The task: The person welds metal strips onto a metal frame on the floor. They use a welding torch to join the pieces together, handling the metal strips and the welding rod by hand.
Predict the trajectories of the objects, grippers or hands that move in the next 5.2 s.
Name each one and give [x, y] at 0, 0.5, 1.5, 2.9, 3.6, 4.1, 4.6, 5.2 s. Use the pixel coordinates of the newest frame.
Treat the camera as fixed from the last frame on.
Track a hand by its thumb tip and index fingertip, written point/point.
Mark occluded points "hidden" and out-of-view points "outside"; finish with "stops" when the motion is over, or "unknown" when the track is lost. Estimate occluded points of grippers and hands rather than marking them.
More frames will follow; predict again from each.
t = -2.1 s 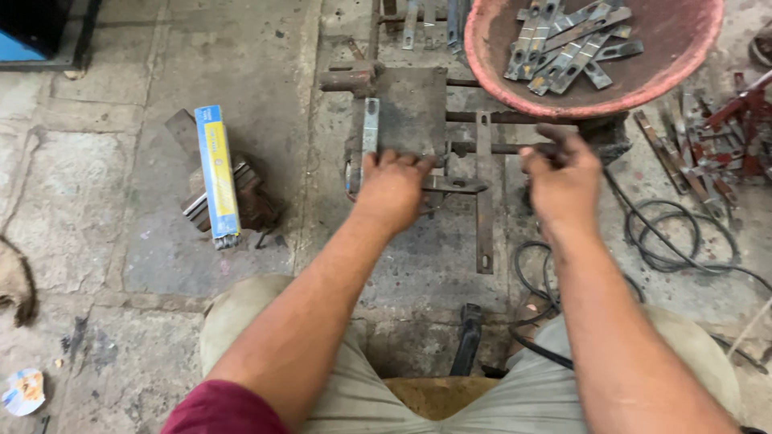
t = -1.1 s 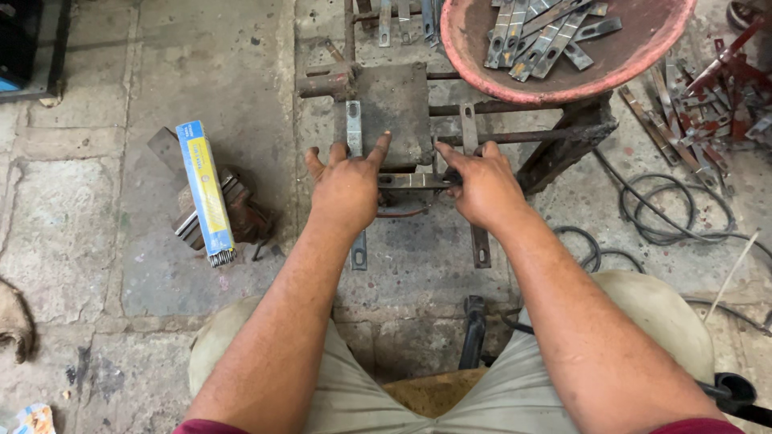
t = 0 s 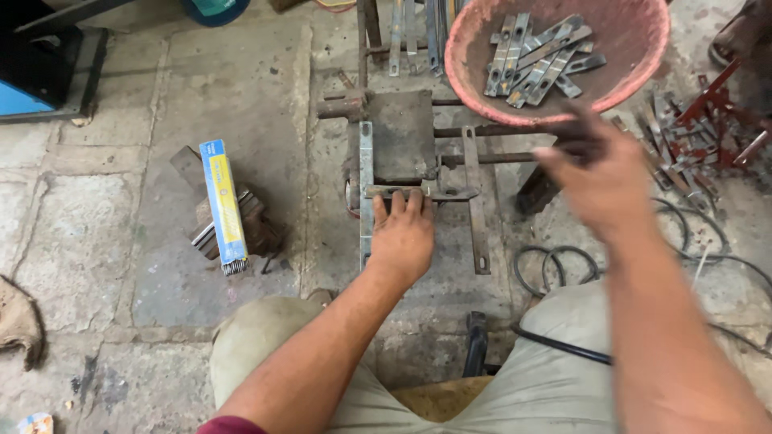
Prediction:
black electrode holder with welding rod: [727, 402] [727, 402] [642, 319] [630, 308] [643, 312] [646, 319] [634, 314] [609, 319]
short slotted metal strip: [416, 193] [412, 191] [405, 188] hidden [409, 178] [407, 182] [406, 187] [408, 192]
left hand: [421, 230]/[424, 197] [429, 221]/[423, 196] [414, 222]/[414, 199] [417, 222]/[420, 200] [412, 217]/[414, 203] [411, 214]/[412, 198] [416, 226]/[416, 205] [427, 234]/[420, 199]
right hand: [543, 160]/[566, 111] outside [589, 328]/[655, 285] [582, 323]/[625, 293] [593, 325]/[635, 302] [600, 330]/[635, 313] [586, 327]/[628, 299] [561, 341]/[633, 289]

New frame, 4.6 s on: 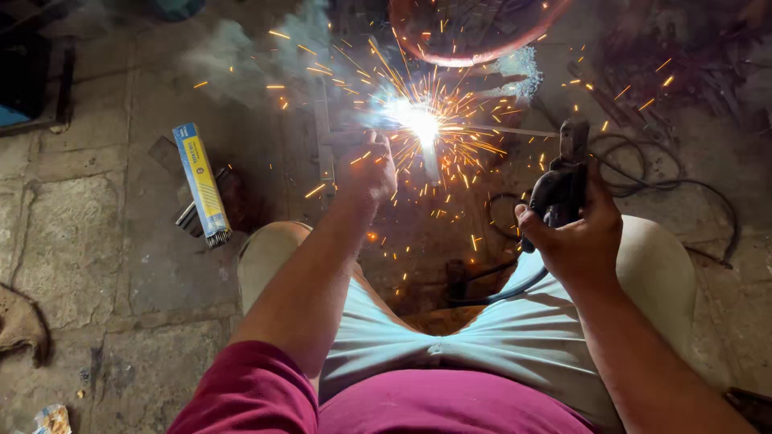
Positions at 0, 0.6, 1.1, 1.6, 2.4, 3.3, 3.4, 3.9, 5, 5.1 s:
black electrode holder with welding rod: [560, 188] [542, 199] [534, 205] [573, 183] [270, 250] [255, 241] [252, 241] [252, 239] [260, 218] [266, 214]
left hand: [383, 170]/[381, 151] [393, 174]/[383, 143] [392, 170]/[383, 143] [387, 167]/[379, 138] [390, 171]/[380, 134] [392, 171]/[385, 131] [392, 172]/[383, 126] [393, 168]/[380, 127] stops
right hand: [520, 205]/[552, 175] [503, 224]/[554, 165] [496, 228]/[544, 167] [522, 199]/[572, 158] [286, 274]/[255, 224] [268, 263]/[243, 219] [266, 263]/[239, 220] [268, 258]/[235, 213] [269, 239]/[253, 192] [277, 235]/[263, 186]

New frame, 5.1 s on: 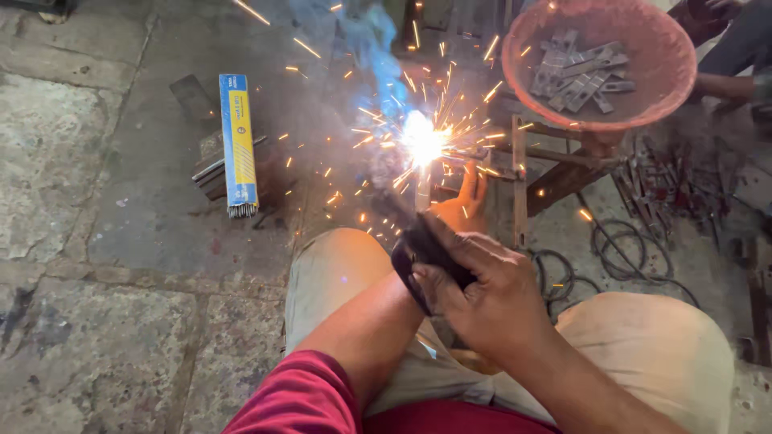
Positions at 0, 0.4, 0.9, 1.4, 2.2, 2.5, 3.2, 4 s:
black electrode holder with welding rod: [422, 247] [633, 234] [670, 241] [688, 245] [570, 235] stops
short slotted metal strip: [470, 164] [472, 171] [465, 170] [443, 167] [433, 114] [431, 121] [433, 121] [415, 128]
long silver metal strip: [425, 159] [425, 159] [425, 159] [415, 153] [456, 159] [457, 162] [457, 164] [450, 160]
long brownish metal strip: [520, 181] [520, 181] [508, 181] [488, 155] [416, 97] [418, 98] [418, 99] [393, 108]
left hand: [476, 217]/[478, 170] [473, 229]/[478, 178] [516, 236]/[504, 228] [515, 182]/[492, 180] [421, 141]/[426, 144] [424, 142]/[426, 146] [421, 147]/[427, 145] [390, 147]/[399, 150]
right hand: [425, 273]/[431, 217] [665, 210]/[648, 199] [692, 209]/[678, 213] [679, 217]/[689, 219] [538, 249]/[581, 209] [539, 251]/[580, 207] [537, 252]/[572, 209] [541, 246]/[578, 206]

